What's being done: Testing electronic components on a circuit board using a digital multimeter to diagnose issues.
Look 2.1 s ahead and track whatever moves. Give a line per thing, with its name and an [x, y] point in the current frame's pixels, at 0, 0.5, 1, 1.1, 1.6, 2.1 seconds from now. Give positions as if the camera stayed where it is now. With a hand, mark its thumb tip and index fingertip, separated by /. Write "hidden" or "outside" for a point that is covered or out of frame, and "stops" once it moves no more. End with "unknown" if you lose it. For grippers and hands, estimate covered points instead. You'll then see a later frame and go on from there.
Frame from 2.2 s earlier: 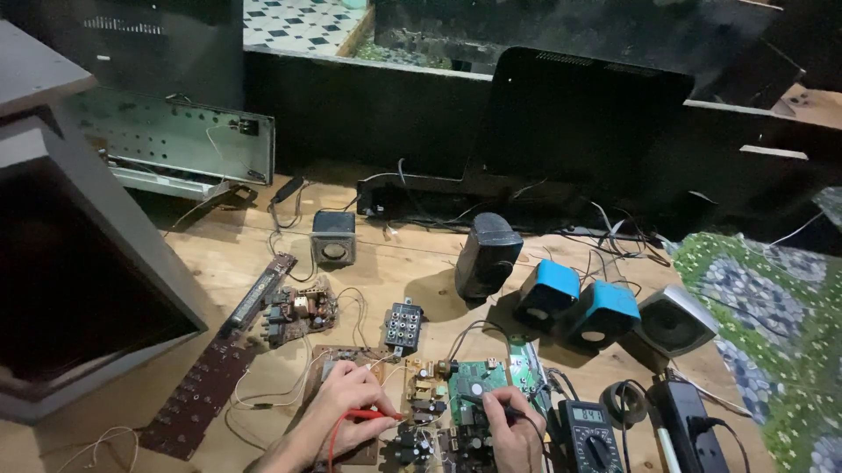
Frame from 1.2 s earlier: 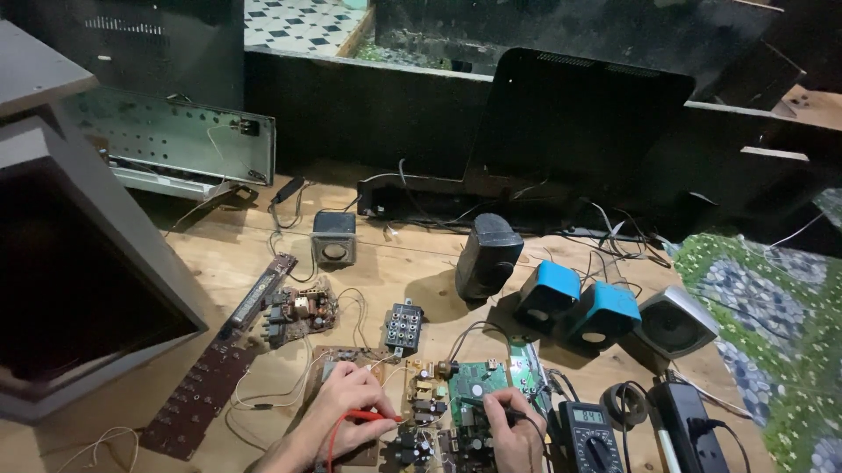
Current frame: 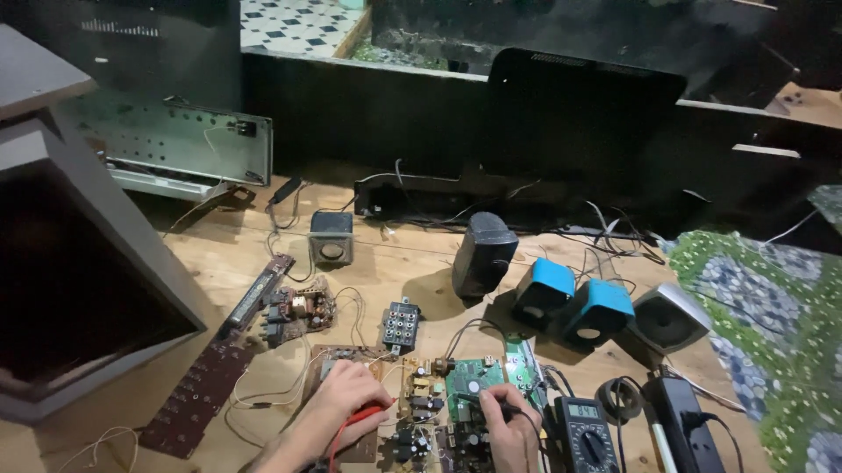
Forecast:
red multimeter probe: [366, 413] [356, 449] outside outside [402, 437] [393, 442]
black multimeter probe: [500, 406] [492, 425] [439, 422] [448, 418] [508, 406] [497, 406]
left hand: [391, 415]/[386, 410] [381, 442]/[364, 449] outside/[335, 456] outside/[344, 448] [405, 458]/[409, 444] [411, 470]/[402, 450]
right hand: [484, 390]/[480, 403] [471, 408]/[470, 427] [419, 409]/[422, 425] [427, 406]/[429, 423] [494, 395]/[493, 406] [480, 393]/[479, 404]

